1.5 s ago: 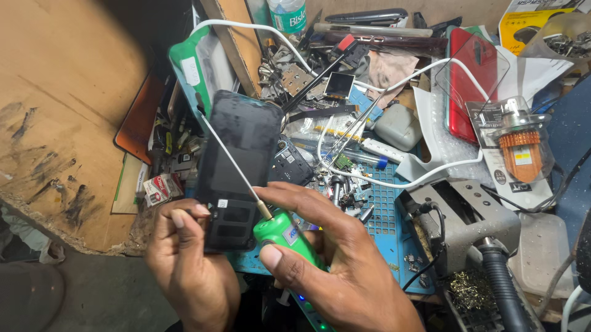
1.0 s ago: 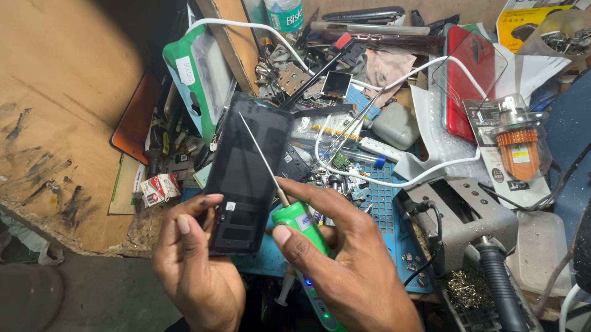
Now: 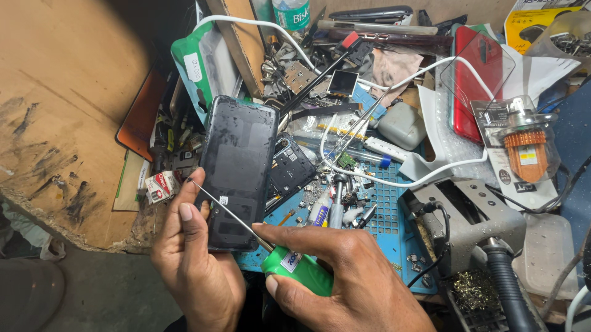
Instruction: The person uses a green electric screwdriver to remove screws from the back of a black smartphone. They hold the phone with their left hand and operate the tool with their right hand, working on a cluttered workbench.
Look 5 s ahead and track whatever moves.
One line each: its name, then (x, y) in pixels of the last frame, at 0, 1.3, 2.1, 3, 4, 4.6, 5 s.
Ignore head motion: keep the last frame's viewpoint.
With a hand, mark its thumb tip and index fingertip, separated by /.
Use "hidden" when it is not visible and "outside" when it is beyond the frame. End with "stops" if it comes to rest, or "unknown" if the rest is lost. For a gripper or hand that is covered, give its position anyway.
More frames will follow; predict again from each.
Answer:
black phone back cover: (236, 173) (220, 185) (180, 204) (196, 207) (216, 206) (229, 177) (230, 179)
green electric screwdriver: (298, 270) (307, 254) (281, 266) (297, 239) (310, 242) (311, 240) (277, 259)
left hand: (181, 204)/(201, 175) (157, 206)/(182, 185) (112, 228)/(133, 212) (123, 227)/(146, 212) (134, 227)/(157, 202) (212, 211)/(195, 181) (209, 212)/(196, 181)
right hand: (280, 286)/(264, 230) (287, 256)/(281, 207) (259, 239)/(257, 188) (317, 196)/(312, 166) (302, 211)/(298, 170) (298, 204)/(310, 157) (257, 257)/(247, 199)

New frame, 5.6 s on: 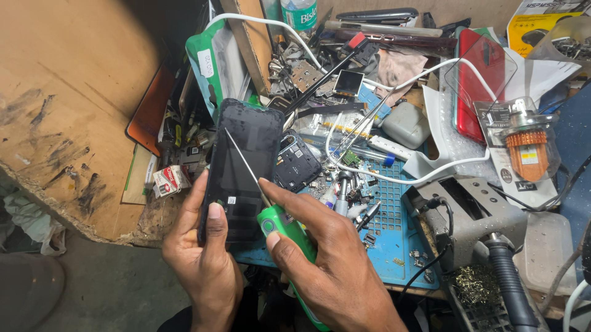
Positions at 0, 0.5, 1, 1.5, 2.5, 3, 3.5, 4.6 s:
black phone back cover: (241, 172) (253, 175) (245, 173) (244, 175) (244, 174) (246, 175) (249, 176) (255, 178)
left hand: (219, 203)/(208, 174) (228, 204)/(218, 176) (223, 202)/(213, 174) (220, 202)/(211, 174) (219, 203)/(211, 176) (222, 203)/(214, 178) (225, 204)/(218, 178) (230, 206)/(222, 181)
right hand: (273, 241)/(269, 187) (281, 226)/(281, 168) (275, 244)/(268, 188) (277, 252)/(268, 194) (275, 257)/(266, 196) (275, 252)/(270, 195) (275, 249)/(271, 191) (279, 237)/(277, 180)

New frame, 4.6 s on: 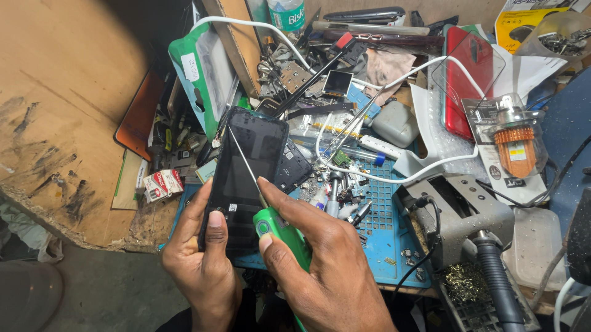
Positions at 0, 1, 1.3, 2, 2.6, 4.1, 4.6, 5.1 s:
black phone back cover: (244, 181) (244, 185) (242, 190) (224, 195) (219, 194) (287, 149) (287, 149) (279, 150)
green electric screwdriver: (284, 249) (286, 252) (278, 253) (272, 275) (280, 263) (309, 231) stops
left hand: (220, 210)/(211, 185) (218, 208)/(210, 181) (203, 212)/(210, 201) (153, 201)/(167, 204) (126, 218)/(152, 219) (205, 210)/(213, 213) (198, 209)/(155, 183) (226, 204)/(203, 184)
right hand: (266, 240)/(264, 183) (268, 234)/(269, 177) (257, 254)/(249, 196) (256, 298)/(227, 240) (251, 249)/(244, 203) (297, 204)/(298, 157) (303, 200)/(300, 156) (299, 201)/(295, 159)

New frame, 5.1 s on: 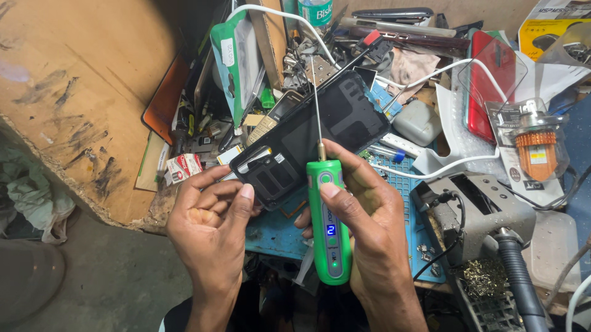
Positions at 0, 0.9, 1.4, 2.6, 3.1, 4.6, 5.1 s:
black phone back cover: (308, 138) (304, 140) (300, 143) (314, 138) (311, 139) (264, 190) (262, 205)
green electric screwdriver: (330, 219) (324, 218) (322, 219) (331, 215) (330, 216) (303, 242) (297, 244)
left hand: (249, 189)/(228, 168) (243, 184)/(225, 175) (248, 186)/(216, 176) (227, 185)/(195, 180) (222, 184)/(186, 174) (218, 181)/(216, 175) (231, 182)/(217, 178)
right hand: (327, 188)/(321, 149) (319, 190)/(315, 147) (315, 192)/(312, 150) (329, 183)/(327, 144) (328, 184)/(326, 145) (287, 230)/(274, 190) (283, 248)/(266, 208)

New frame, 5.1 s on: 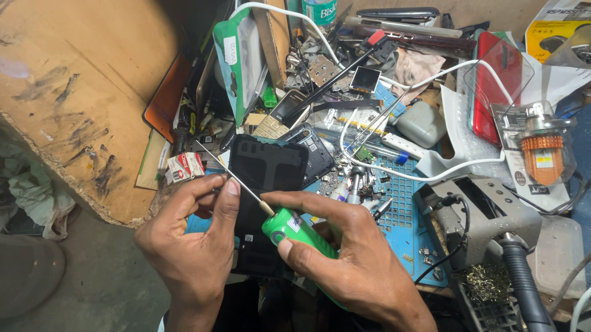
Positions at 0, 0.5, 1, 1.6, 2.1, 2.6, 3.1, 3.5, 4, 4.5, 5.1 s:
black phone back cover: (264, 205) (266, 205) (337, 123) (367, 116) (363, 117) (279, 153) (230, 134) (209, 130) (203, 129) (207, 129) (224, 128)
green electric screwdriver: (299, 244) (303, 239) (346, 213) (362, 206) (361, 207) (313, 228) (325, 230) (316, 244) (314, 243) (316, 241) (321, 236)
left hand: (233, 181)/(219, 176) (211, 176)/(217, 184) (202, 175)/(209, 171) (212, 170)/(183, 156) (226, 183)/(170, 153) (227, 179)/(227, 155) (183, 178)/(193, 160) (175, 179)/(177, 164) (175, 179)/(173, 165) (181, 180)/(177, 165) (200, 182)/(190, 167)
right hand: (286, 249)/(268, 208) (287, 241)/(271, 195) (337, 185)/(345, 137) (362, 178)/(373, 132) (361, 180)/(372, 132) (307, 199)/(302, 153) (304, 208)/(302, 152) (301, 250)/(283, 201) (300, 250)/(284, 202) (299, 247)/(284, 201) (301, 234)/(294, 187)

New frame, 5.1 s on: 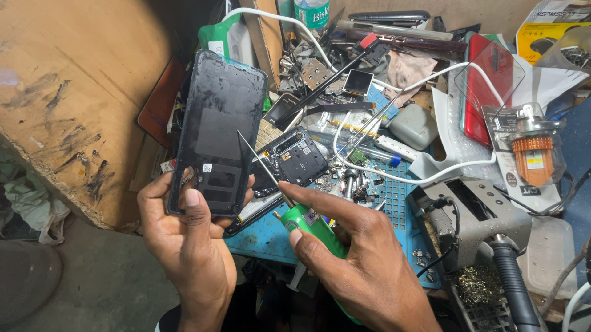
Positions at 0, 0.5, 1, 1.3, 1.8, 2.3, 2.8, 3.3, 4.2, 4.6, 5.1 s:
black phone back cover: (217, 134) (228, 136) (235, 139) (234, 140) (229, 138) (223, 136) (220, 135) (221, 136) (256, 158) (263, 158) (268, 163)
green electric screwdriver: (315, 240) (318, 237) (315, 237) (311, 241) (319, 237) (313, 238) (313, 247) (328, 233) (286, 235) (280, 236) (293, 229)
left hand: (193, 188)/(184, 173) (203, 191)/(192, 173) (207, 190)/(197, 173) (206, 191)/(195, 173) (203, 192)/(186, 176) (201, 193)/(183, 176) (195, 190)/(182, 173) (193, 190)/(182, 175) (214, 197)/(207, 181) (220, 199)/(213, 180) (223, 198)/(221, 182)
right hand: (295, 238)/(288, 191) (297, 234)/(291, 185) (295, 238)/(287, 185) (290, 247)/(279, 191) (297, 236)/(290, 187) (294, 242)/(287, 191) (297, 251)/(284, 201) (307, 224)/(304, 171) (272, 234)/(270, 193) (267, 242)/(267, 198) (281, 231)/(282, 189)

